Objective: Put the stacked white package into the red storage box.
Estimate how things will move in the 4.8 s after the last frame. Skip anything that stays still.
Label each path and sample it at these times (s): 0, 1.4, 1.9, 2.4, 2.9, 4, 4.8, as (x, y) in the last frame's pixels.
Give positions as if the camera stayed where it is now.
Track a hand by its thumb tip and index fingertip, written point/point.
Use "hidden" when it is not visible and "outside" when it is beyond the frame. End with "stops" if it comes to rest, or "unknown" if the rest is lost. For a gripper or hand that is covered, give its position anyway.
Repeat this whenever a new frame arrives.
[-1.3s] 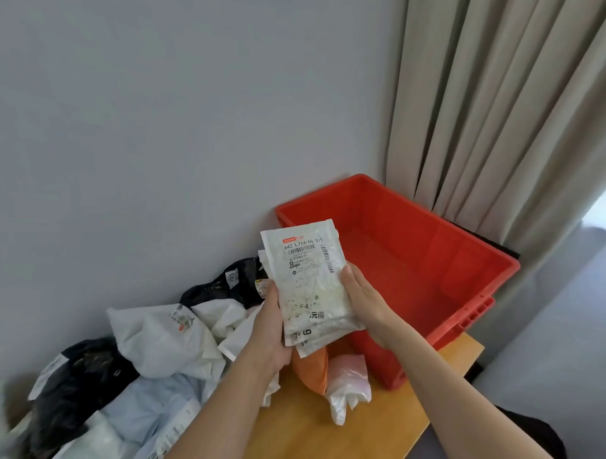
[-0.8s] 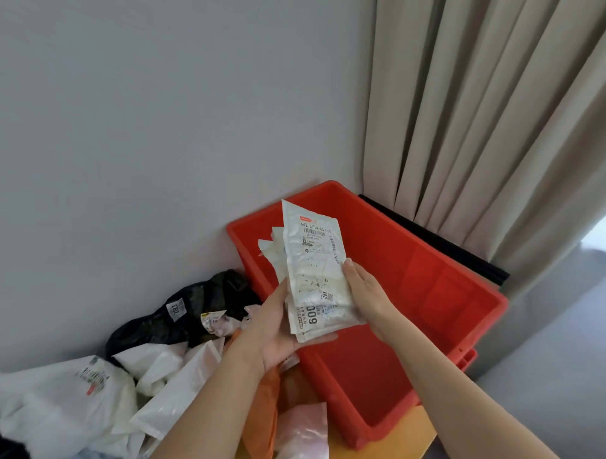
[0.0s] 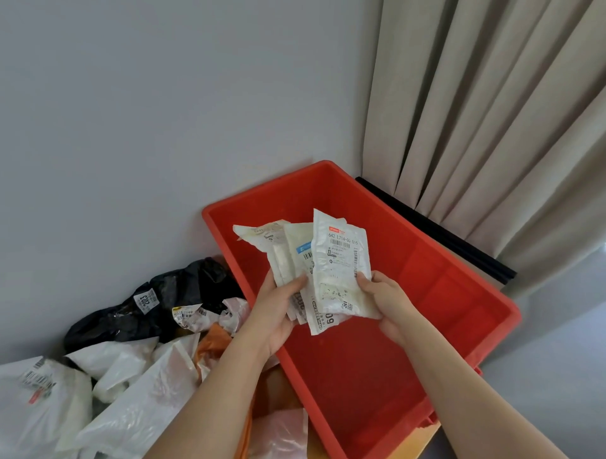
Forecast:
white mailer stack with red-logo label: (338, 270) (333, 376) stops
crumpled white mailer bunch with orange-logo label: (275, 251) (295, 259) (296, 261) (300, 263) (326, 306) (381, 336) (375, 342)
left hand: (308, 276)/(302, 254) (289, 263)/(287, 245) (290, 264)/(289, 246) (291, 266)/(291, 248) (317, 255)/(337, 276) (321, 286)/(312, 262) (287, 289)/(297, 268)
right hand: (354, 276)/(354, 280) (351, 370)/(344, 360) (352, 368)/(359, 353) (345, 334)/(353, 337) (339, 299)/(335, 282) (372, 320)/(381, 288) (363, 306)/(368, 277)

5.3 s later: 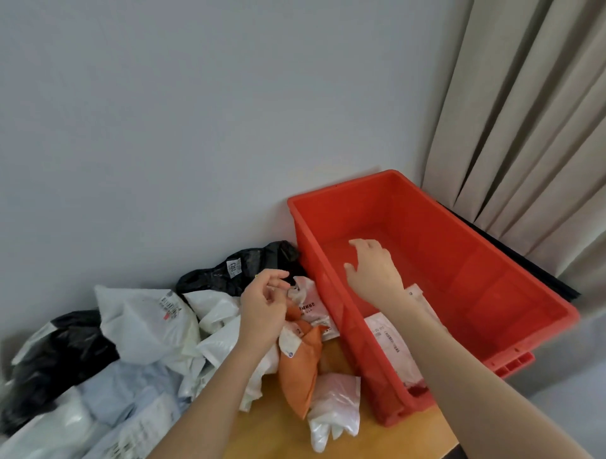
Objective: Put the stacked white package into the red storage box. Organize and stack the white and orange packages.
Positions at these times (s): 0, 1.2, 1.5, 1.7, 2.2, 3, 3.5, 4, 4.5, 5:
white bubble mailer: (225, 344) (246, 338) (249, 333) (234, 338) (217, 384) (216, 380) (225, 407) (252, 453) outside outside
left hand: (277, 292)/(291, 275) (142, 423)/(158, 418) (145, 425)/(157, 420) (151, 409)/(152, 396) (161, 403)/(165, 412) (179, 413)/(190, 419) (171, 422)/(174, 437) (200, 447)/outside outside outside
right hand: (348, 263)/(352, 240) (215, 387)/(261, 330) (225, 376)/(260, 335) (210, 384)/(225, 350) (197, 412)/(196, 398) (239, 406)/(234, 418) (249, 430)/(250, 443) (267, 435)/(263, 443) outside outside

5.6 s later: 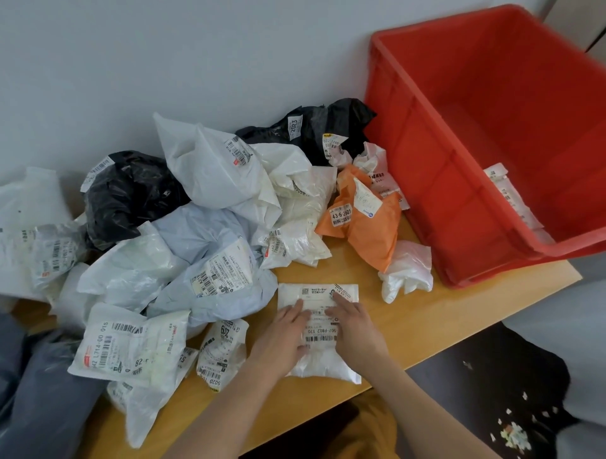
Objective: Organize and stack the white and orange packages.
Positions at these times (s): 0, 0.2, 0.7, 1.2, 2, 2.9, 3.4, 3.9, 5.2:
white bubble mailer: (319, 331) (318, 335) (318, 349) stops
small white plastic package with red logo: (295, 244) (295, 244) (295, 244) (301, 261) (304, 279) (316, 293) (323, 297) (319, 282) (319, 312)
left hand: (308, 343)/(312, 304) (306, 336)/(310, 303) (274, 285)/(286, 272) (281, 273)/(264, 257) (304, 263)/(296, 258) (334, 305)/(316, 278) (330, 325)/(323, 286) (328, 303)/(323, 276) (320, 313)/(314, 301)
right hand: (343, 326)/(325, 306) (344, 322)/(327, 300) (313, 287)/(292, 268) (319, 289)/(313, 265) (333, 294)/(328, 282) (355, 262)/(353, 245) (357, 259)/(358, 268) (346, 261)/(333, 263) (329, 319)/(333, 305)

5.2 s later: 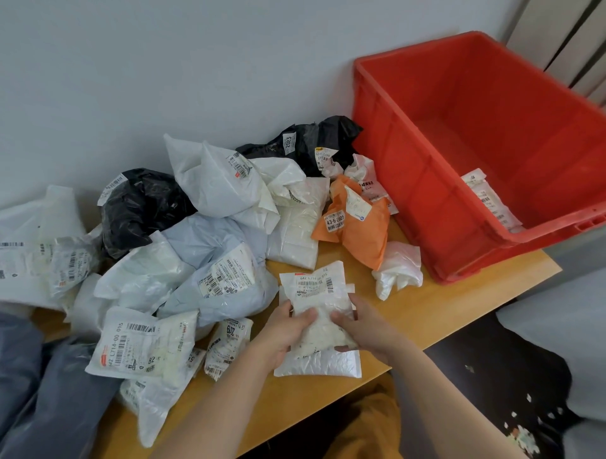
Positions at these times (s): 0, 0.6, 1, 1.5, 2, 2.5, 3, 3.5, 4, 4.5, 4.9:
small white plastic package with red logo: (317, 308) (320, 319) (318, 316) (315, 316) (318, 317) (318, 318) (317, 315) (318, 316) (322, 324) (314, 312) (317, 315)
left hand: (318, 308)/(313, 298) (314, 327)/(299, 298) (310, 321)/(315, 321) (302, 311)/(309, 309) (308, 315)/(311, 312) (315, 328)/(316, 325) (318, 353)/(326, 344) (301, 323)/(289, 309) (307, 318)/(307, 309) (304, 309)/(303, 299) (308, 321)/(305, 305)
right hand: (326, 312)/(330, 300) (346, 331)/(344, 295) (345, 328)/(322, 314) (340, 311)/(323, 299) (346, 306)/(325, 293) (353, 328)/(325, 321) (357, 342)/(336, 343) (351, 304)/(352, 293) (331, 308)/(333, 306) (334, 329)/(336, 332) (341, 350)/(340, 341)

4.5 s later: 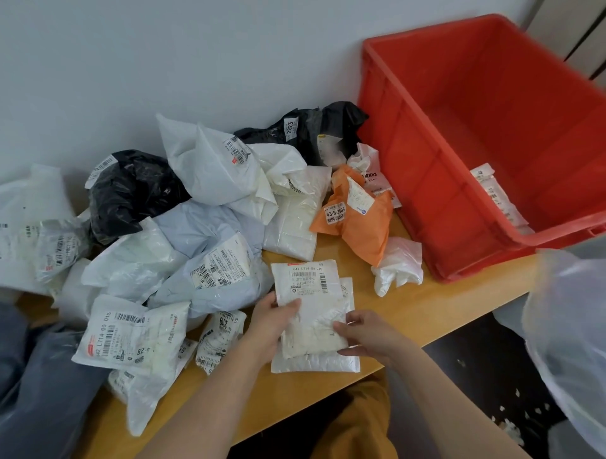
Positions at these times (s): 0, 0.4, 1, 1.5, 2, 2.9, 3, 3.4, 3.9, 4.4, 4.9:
small white plastic package with red logo: (311, 308) (312, 311) (312, 320) (306, 321) (313, 343) stops
orange plastic mailer: (356, 214) (356, 214) (356, 214) (356, 214) (346, 204) (300, 222) (303, 227) (321, 209) (316, 208) (310, 189) (294, 198)
left hand: (300, 303)/(300, 293) (303, 316)/(301, 299) (307, 327)/(302, 291) (302, 297)/(302, 284) (322, 271)/(295, 223) (245, 190)/(260, 197) (244, 191)/(260, 201) (267, 197)/(282, 222) (250, 212)/(262, 227) (278, 215)/(289, 227) (268, 217)/(278, 221)
right hand: (330, 325)/(332, 327) (336, 346)/(336, 337) (324, 317)/(321, 291) (363, 269)/(365, 239) (347, 224)/(340, 207) (352, 221)/(346, 224) (351, 213)/(342, 212) (364, 200)/(347, 214) (375, 198)/(360, 204) (362, 211)/(358, 206) (367, 205)/(349, 214)

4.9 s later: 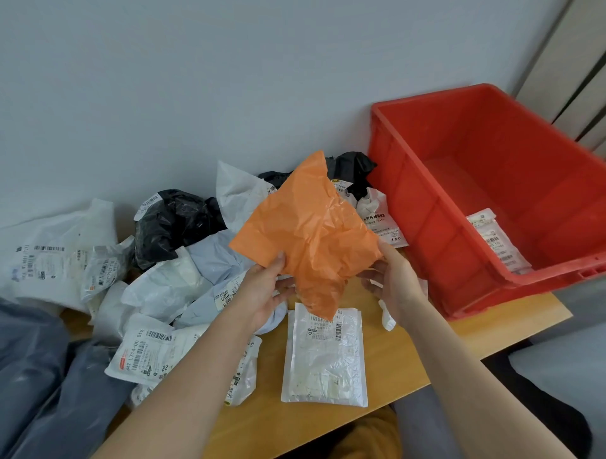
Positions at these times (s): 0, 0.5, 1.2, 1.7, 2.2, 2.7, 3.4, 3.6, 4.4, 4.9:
orange plastic mailer: (309, 234) (307, 232) (312, 224) (313, 228) (315, 273) (322, 280) (335, 293) (346, 319) (342, 348) (334, 354)
left hand: (286, 250)/(294, 254) (267, 245)/(276, 250) (255, 220)/(269, 224) (236, 180)/(262, 206) (257, 216)/(268, 221) (255, 234)/(266, 241) (290, 272)/(295, 273) (298, 288)/(303, 294) (319, 346)/(324, 311) (330, 341)/(320, 313)
right hand: (373, 242)/(357, 250) (387, 243)/(373, 248) (394, 205)/(378, 187) (372, 183)/(363, 170) (354, 217)/(353, 238) (371, 232)/(364, 234) (391, 251)/(383, 258) (397, 278)/(396, 286) (335, 336)/(332, 312) (341, 345)/(341, 318)

